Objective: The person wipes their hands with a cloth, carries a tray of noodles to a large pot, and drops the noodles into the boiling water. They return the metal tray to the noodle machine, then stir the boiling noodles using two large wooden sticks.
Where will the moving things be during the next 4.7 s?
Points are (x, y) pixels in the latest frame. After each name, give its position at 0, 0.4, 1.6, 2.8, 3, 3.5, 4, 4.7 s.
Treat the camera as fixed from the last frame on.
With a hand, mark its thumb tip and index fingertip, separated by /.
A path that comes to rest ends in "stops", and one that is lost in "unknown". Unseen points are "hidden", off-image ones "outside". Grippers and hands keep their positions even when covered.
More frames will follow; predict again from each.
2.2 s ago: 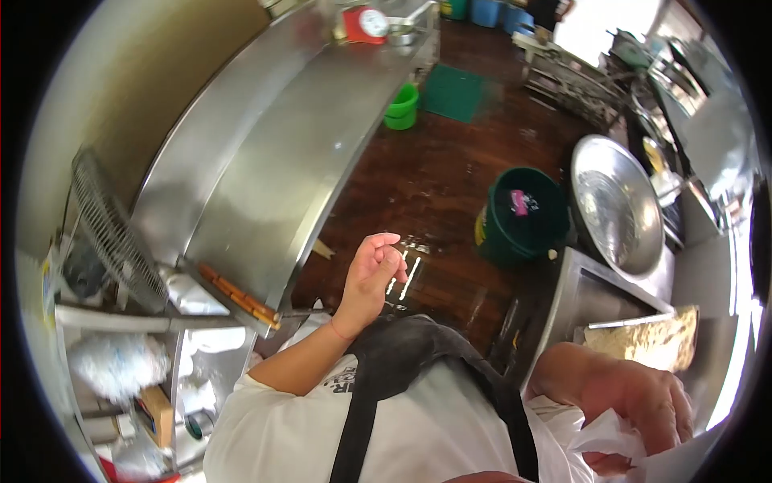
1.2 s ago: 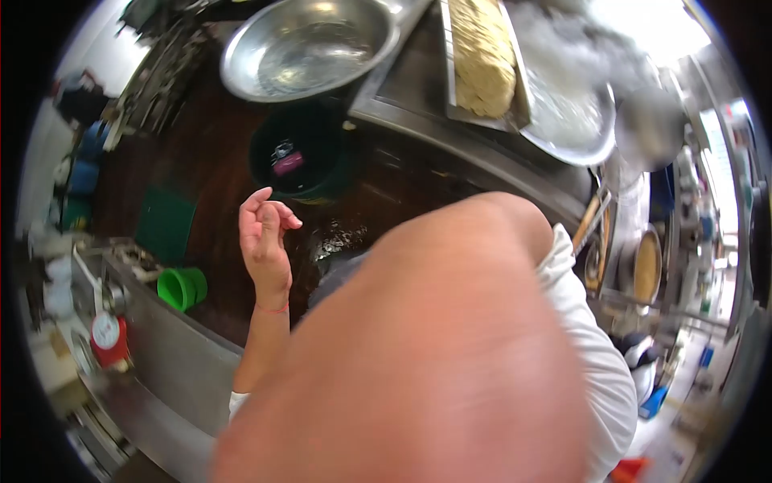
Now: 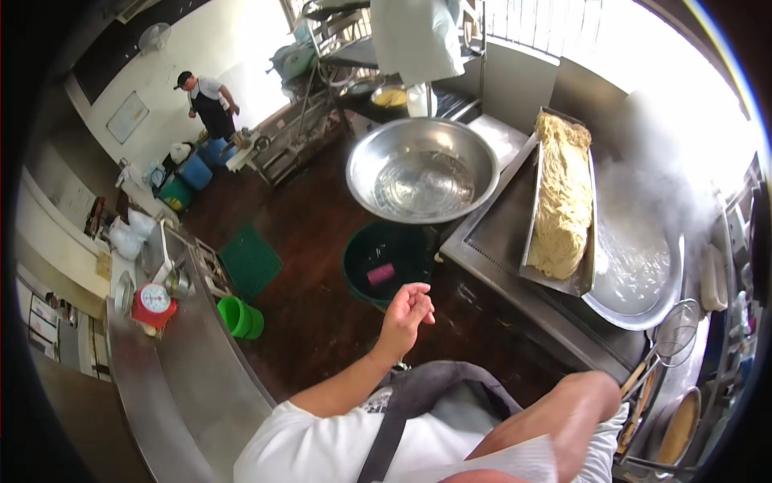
white paper towel: (513, 462) (568, 449) (613, 342) hidden hidden (706, 359) (645, 304) (519, 225)
left hand: (425, 301)/(427, 292) (441, 300)/(442, 290) (503, 315)/(499, 305) (509, 314)/(504, 304) (509, 317)/(503, 308) (517, 315)/(510, 307) (519, 321)/(514, 311) (496, 280)/(475, 244)
right hand: (495, 466)/(479, 473) outside (661, 325)/(672, 322) (650, 451)/(644, 445) (658, 438)/(646, 450) (673, 437)/(662, 441) (676, 430)/(665, 417) (513, 219)/(513, 215)

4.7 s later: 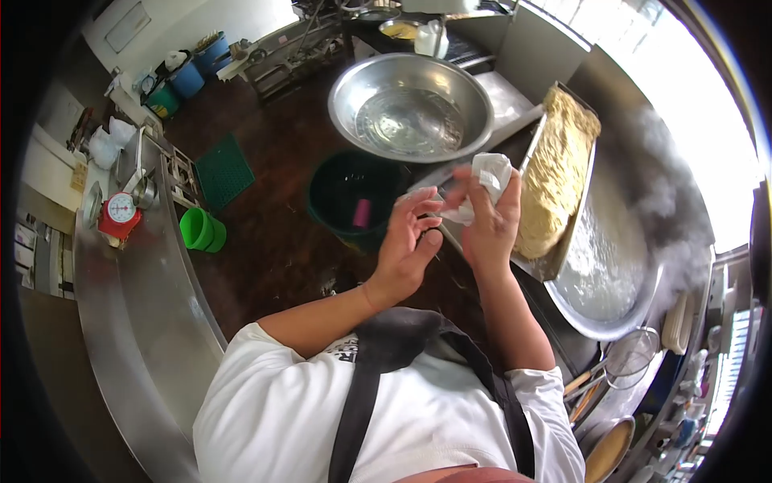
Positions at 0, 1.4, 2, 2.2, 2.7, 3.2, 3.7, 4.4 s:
left hand: (440, 241)/(427, 193) (276, 48)/(282, 50) (292, 273)/(289, 276) (306, 225)/(307, 227) (385, 268)/(381, 266) (468, 199)/(468, 204) (533, 152)/(526, 148) (537, 151)/(532, 144)
right hand: (480, 175)/(482, 171) (332, 168)/(336, 166) (354, 198)/(358, 193) (366, 211)/(370, 212) (483, 328)/(485, 326) (578, 264)/(583, 261) (573, 234)/(576, 233) (567, 236)/(575, 233)

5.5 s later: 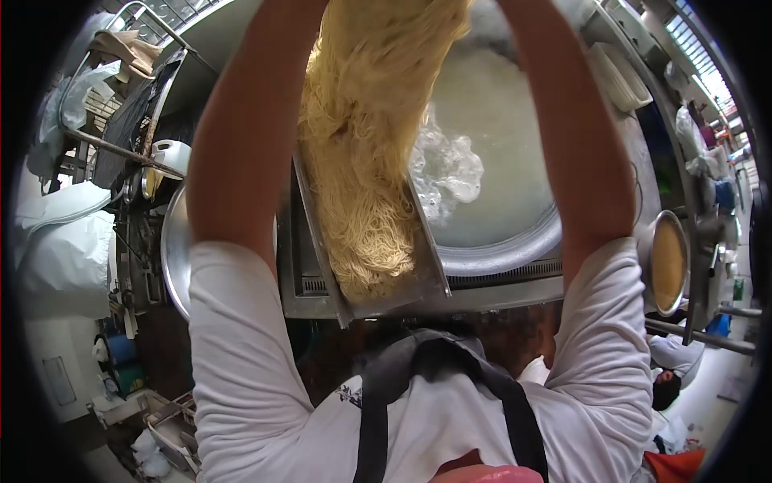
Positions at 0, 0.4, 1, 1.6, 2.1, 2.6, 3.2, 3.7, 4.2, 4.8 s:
pile of yellow noodles: hidden hidden (372, 157) (356, 164) (398, 124) (445, 84) (362, 181) (358, 170) (363, 173) (365, 180)

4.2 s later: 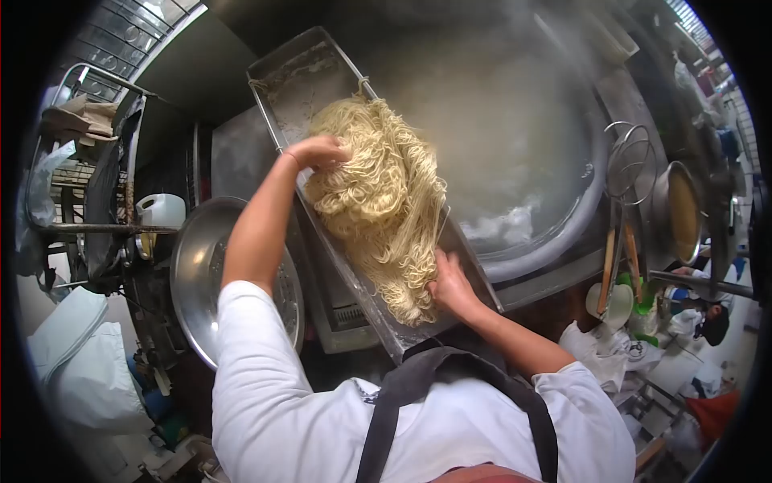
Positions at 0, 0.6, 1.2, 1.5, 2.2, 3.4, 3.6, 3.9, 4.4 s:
long rectangular metal tray: (367, 193) (367, 193) (367, 193) (367, 193) (367, 193) (431, 237) (428, 240) (419, 246) (423, 261)
pile of yellow noodles: (380, 193) (385, 201) (464, 68) (475, 107) hidden hidden hidden hidden hidden
left hand: (347, 151)/(337, 154) (367, 161)/(375, 169) outside (394, 32)/(382, 31) (384, 40)/(375, 37) (467, 373)/(453, 362) (424, 357)/(419, 355) (256, 209)/(239, 210) (261, 224)/(258, 227)
right hand: (433, 284)/(440, 245) (403, 245)/(398, 226) (524, 16)/(519, 7) (546, 50)/(539, 47) (557, 252)/(553, 228) (509, 268)/(511, 248) (520, 274)/(520, 256) stops

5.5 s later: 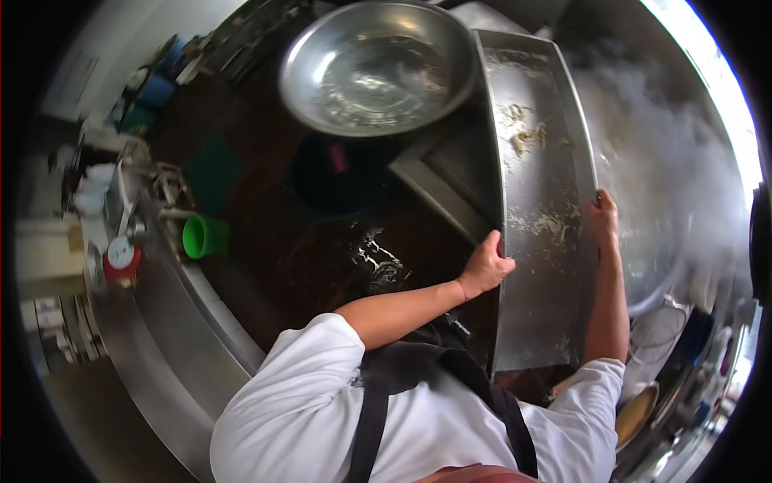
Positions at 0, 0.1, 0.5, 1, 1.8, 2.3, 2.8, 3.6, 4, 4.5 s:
long rectangular metal tray: (540, 199) (544, 201) (505, 228) (236, 227) (179, 130) (184, 56) (184, 38) (181, 18) (194, 8) outside
left hand: (507, 257)/(500, 250) (509, 263)/(499, 256) (460, 298)/(445, 290) (215, 264)/(215, 257) (154, 152)/(152, 151) (155, 78)/(155, 76) (155, 62)/(156, 60) (157, 54)/(156, 53) (173, 38)/(173, 37) (194, 24)/(195, 23)
right hand: (587, 200)/(591, 194) (591, 199)/(595, 193) (564, 171)/(565, 158) (267, 178)/(271, 179) (222, 103)/(226, 102) (218, 65)/(230, 58) (229, 44)/(231, 45) (207, 20)/(208, 21) (222, 9)/(223, 10) (239, 2)/(241, 3)

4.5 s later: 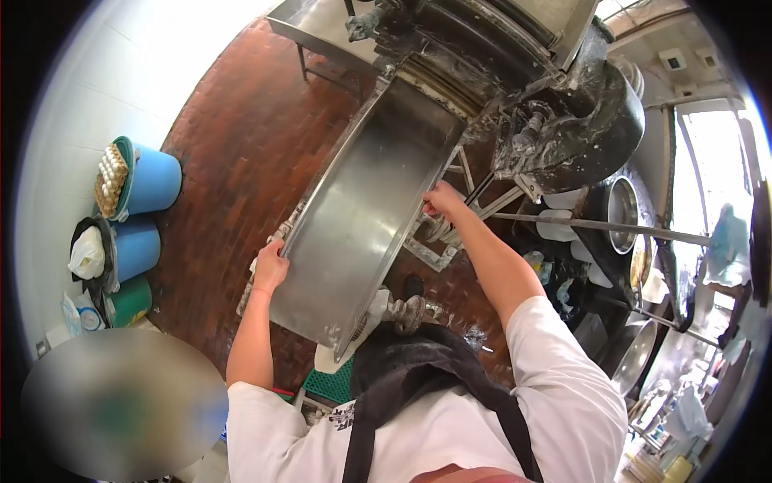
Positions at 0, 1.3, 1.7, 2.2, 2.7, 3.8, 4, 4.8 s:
long rectangular metal tray: (364, 215) (511, 370) hidden hidden hidden hidden hidden hidden
left hand: (281, 257)/(279, 252) (520, 397)/(524, 390) (546, 434)/(550, 431) (588, 414)/(598, 413) (586, 405)/(601, 397) (619, 443)/(622, 436) stops
right hand: (422, 195)/(420, 193) (527, 438)/(534, 428) (550, 469)/(555, 463) outside outside (621, 436)/(624, 436) (623, 430)/(627, 429) (616, 434)/(618, 433)

